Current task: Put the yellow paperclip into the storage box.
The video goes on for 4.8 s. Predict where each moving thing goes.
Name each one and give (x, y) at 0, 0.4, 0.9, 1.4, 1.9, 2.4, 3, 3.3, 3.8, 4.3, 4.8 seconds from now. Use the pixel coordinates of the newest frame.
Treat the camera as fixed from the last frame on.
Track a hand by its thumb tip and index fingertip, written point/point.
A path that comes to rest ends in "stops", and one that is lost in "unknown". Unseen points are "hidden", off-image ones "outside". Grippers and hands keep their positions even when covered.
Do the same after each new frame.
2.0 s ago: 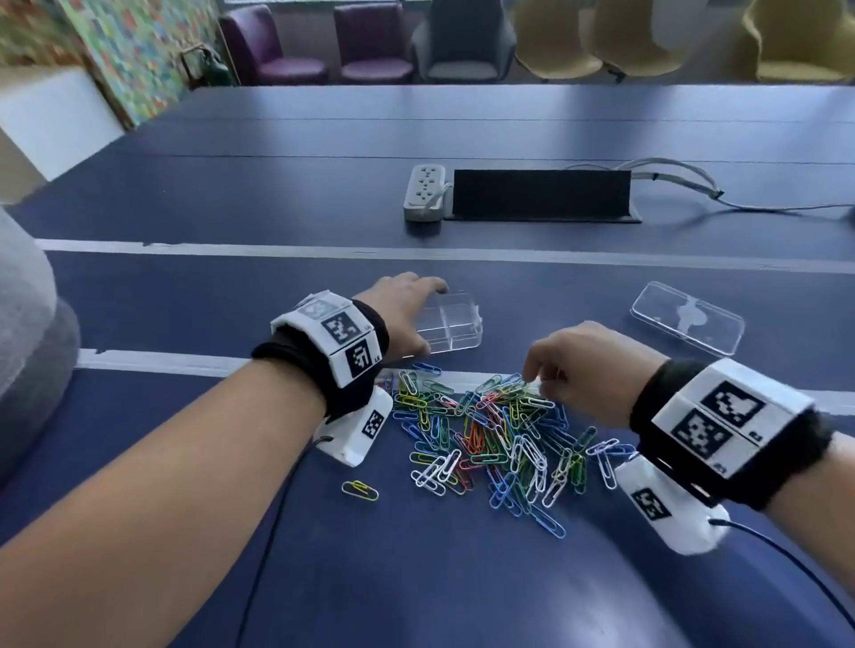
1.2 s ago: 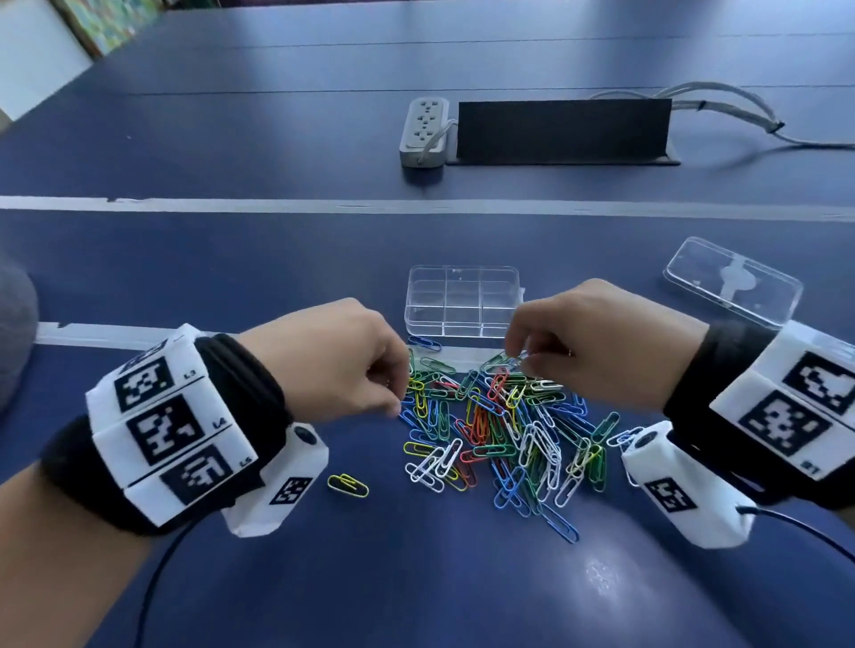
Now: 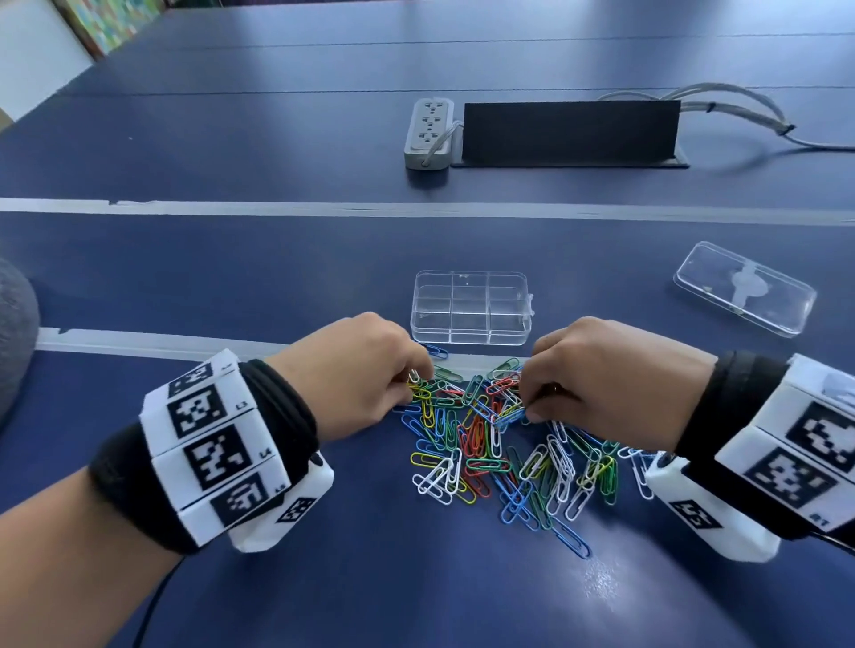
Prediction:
bunch of white paperclips: hidden hidden hidden hidden (409, 373) (406, 369) hidden hidden hidden hidden (415, 429)
left hand: (419, 385)/(439, 375) (420, 381)/(428, 391) (509, 254)/(512, 254) (511, 280)/(516, 273) (402, 367)/(415, 367) (398, 371)/(395, 369) (422, 375)/(435, 388) (416, 363)/(440, 375) (448, 388)/(454, 383) (460, 485)/(465, 452) (451, 470)/(439, 468)
right hand: (520, 402)/(519, 411) (535, 391)/(501, 383) (523, 255)/(500, 259) (586, 281)/(550, 294) (582, 335)/(551, 345) (596, 349)/(597, 356) (577, 368)/(544, 353) (578, 361)/(562, 355) (525, 360)/(525, 359) (523, 361)/(523, 356) (548, 362)/(547, 363)

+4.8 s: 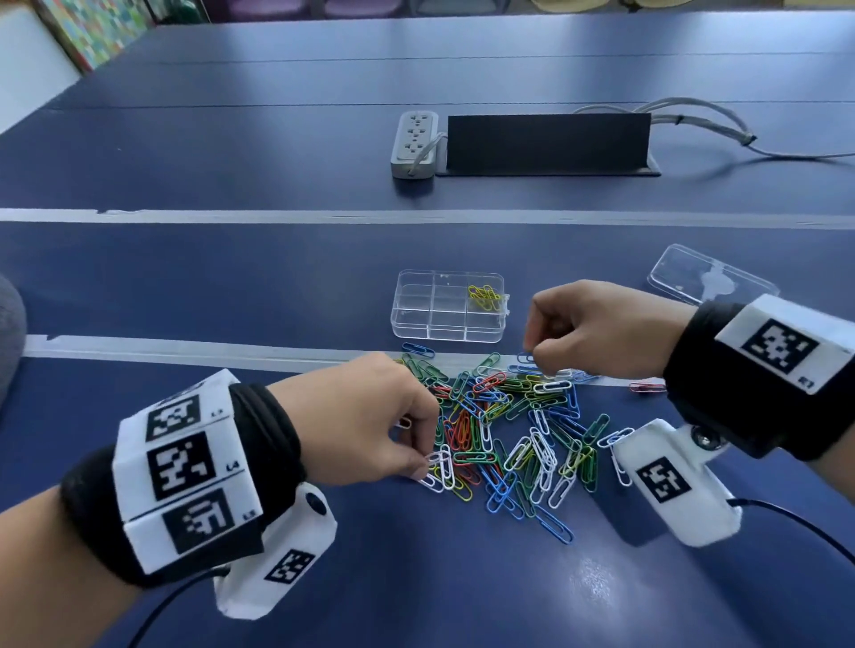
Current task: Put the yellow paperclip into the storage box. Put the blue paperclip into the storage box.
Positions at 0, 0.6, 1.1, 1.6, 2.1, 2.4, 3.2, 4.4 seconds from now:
bunch of white paperclips: (403, 424) (413, 432) (392, 450) hidden hidden hidden hidden (427, 289)
left hand: (438, 462)/(426, 461) (438, 472)/(430, 455) (440, 446)/(421, 416) (434, 465)/(440, 465) (430, 468)/(426, 459) (425, 475)/(417, 474) (408, 472)/(394, 471) (431, 271)/(438, 271)
right hand: (530, 358)/(529, 358) (504, 337)/(532, 350) (510, 367)/(517, 362) (521, 344)/(518, 356) (490, 325)/(523, 345) (491, 335)/(487, 350) (428, 278)/(429, 261) (549, 370)/(525, 366)

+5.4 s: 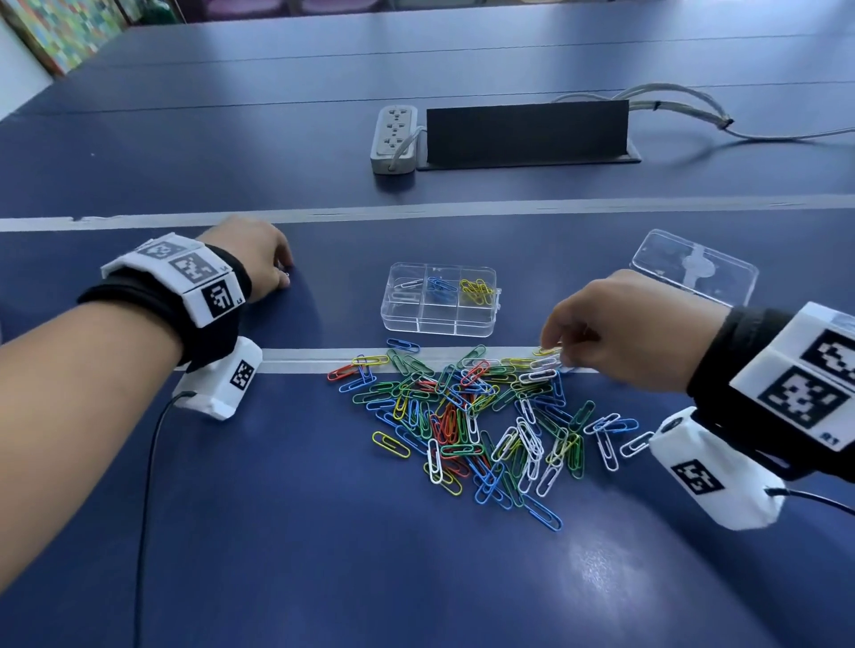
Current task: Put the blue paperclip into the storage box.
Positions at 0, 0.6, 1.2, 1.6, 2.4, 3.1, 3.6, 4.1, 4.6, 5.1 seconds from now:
left hand: (289, 277)/(289, 262) (315, 252)/(333, 251) (408, 262)/(423, 260) (427, 259)/(432, 258) (469, 399)/(477, 384) (449, 376)/(443, 367) (416, 366)/(415, 378) (412, 385)/(404, 386) stops
right hand: (561, 340)/(534, 342) (547, 354)/(546, 365) (554, 375)/(546, 382) (571, 333)/(564, 355) (542, 398)/(568, 395) (552, 352)/(542, 375) (535, 386)/(532, 390) (530, 373)/(559, 380) (530, 352)/(512, 365) (529, 355)/(519, 382)

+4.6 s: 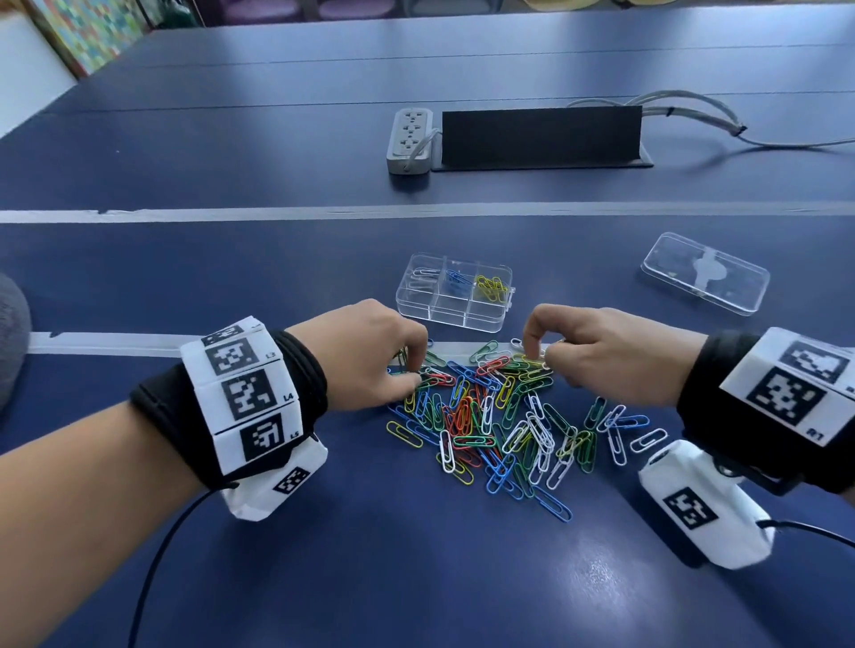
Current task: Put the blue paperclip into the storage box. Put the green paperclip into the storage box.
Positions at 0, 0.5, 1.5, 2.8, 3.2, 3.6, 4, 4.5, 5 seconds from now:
bunch of blue paperclips: hidden hidden (562, 338) (453, 269) (446, 274) (445, 283) stops
bunch of green paperclips: (399, 361) hidden hidden hidden hidden (415, 308) stops
left hand: (427, 373)/(419, 369) (422, 373)/(417, 374) (404, 396)/(385, 388) (435, 279)/(443, 265) (429, 290)/(435, 269) (425, 289)/(423, 285) (422, 369)/(405, 368) (429, 379)/(413, 385) (390, 347)/(412, 347)
right hand: (542, 347)/(523, 359) (541, 350)/(531, 376) (540, 353)/(530, 358) (457, 279)/(448, 260) (462, 259)/(423, 250) (460, 268)/(438, 276) (462, 362)/(470, 367) (460, 345)/(453, 343) (449, 397)/(440, 396)

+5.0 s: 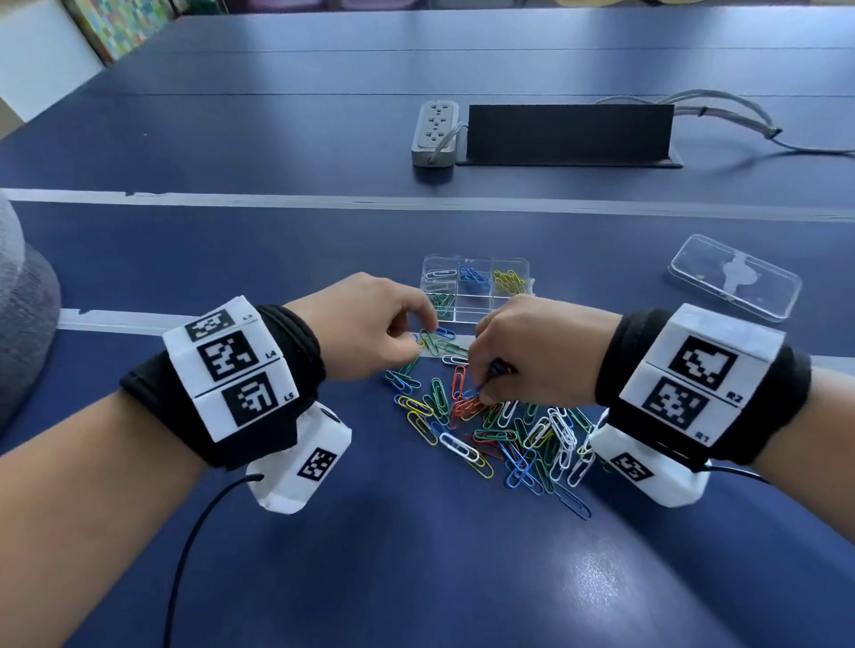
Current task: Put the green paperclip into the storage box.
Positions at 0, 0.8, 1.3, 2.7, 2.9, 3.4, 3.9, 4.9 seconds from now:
left hand: (413, 337)/(435, 339) (402, 360)/(398, 355) (404, 358)/(398, 346) (463, 241)/(485, 241) (476, 243)/(499, 241) (465, 246)/(499, 211) (461, 252)/(499, 232) (455, 375)/(453, 370)
right hand: (471, 390)/(461, 389) (479, 335)/(488, 347) (474, 344)/(482, 341) (472, 282)/(479, 294) (471, 286)/(489, 291) (467, 287)/(462, 272) (482, 261)/(457, 267) (505, 336)/(504, 345)

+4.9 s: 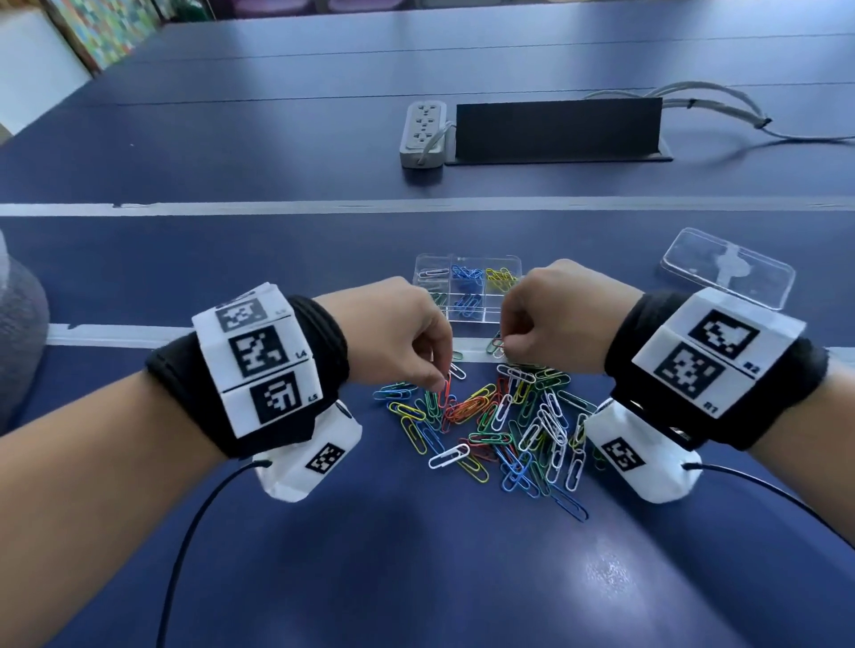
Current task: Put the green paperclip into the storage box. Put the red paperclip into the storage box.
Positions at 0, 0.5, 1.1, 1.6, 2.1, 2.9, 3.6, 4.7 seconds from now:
bunch of red paperclips: hidden hidden (461, 380) hidden hidden (500, 370) (495, 286) (500, 303)
bunch of red paperclips: (445, 391) (439, 377) hidden hidden hidden hidden hidden (466, 302)
left hand: (447, 379)/(446, 373) (442, 383)/(454, 385) (395, 343)/(420, 340) (372, 355)/(356, 354) (354, 361)/(347, 365) (475, 405)/(460, 390) (456, 381)/(447, 388) (480, 267)/(491, 269)
right hand: (496, 337)/(497, 346) (461, 381)/(463, 388) (469, 383)/(458, 383) (478, 341)/(454, 350) (458, 333)/(446, 341) (487, 375)/(465, 371) (500, 272)/(500, 278) (506, 253)/(477, 205)

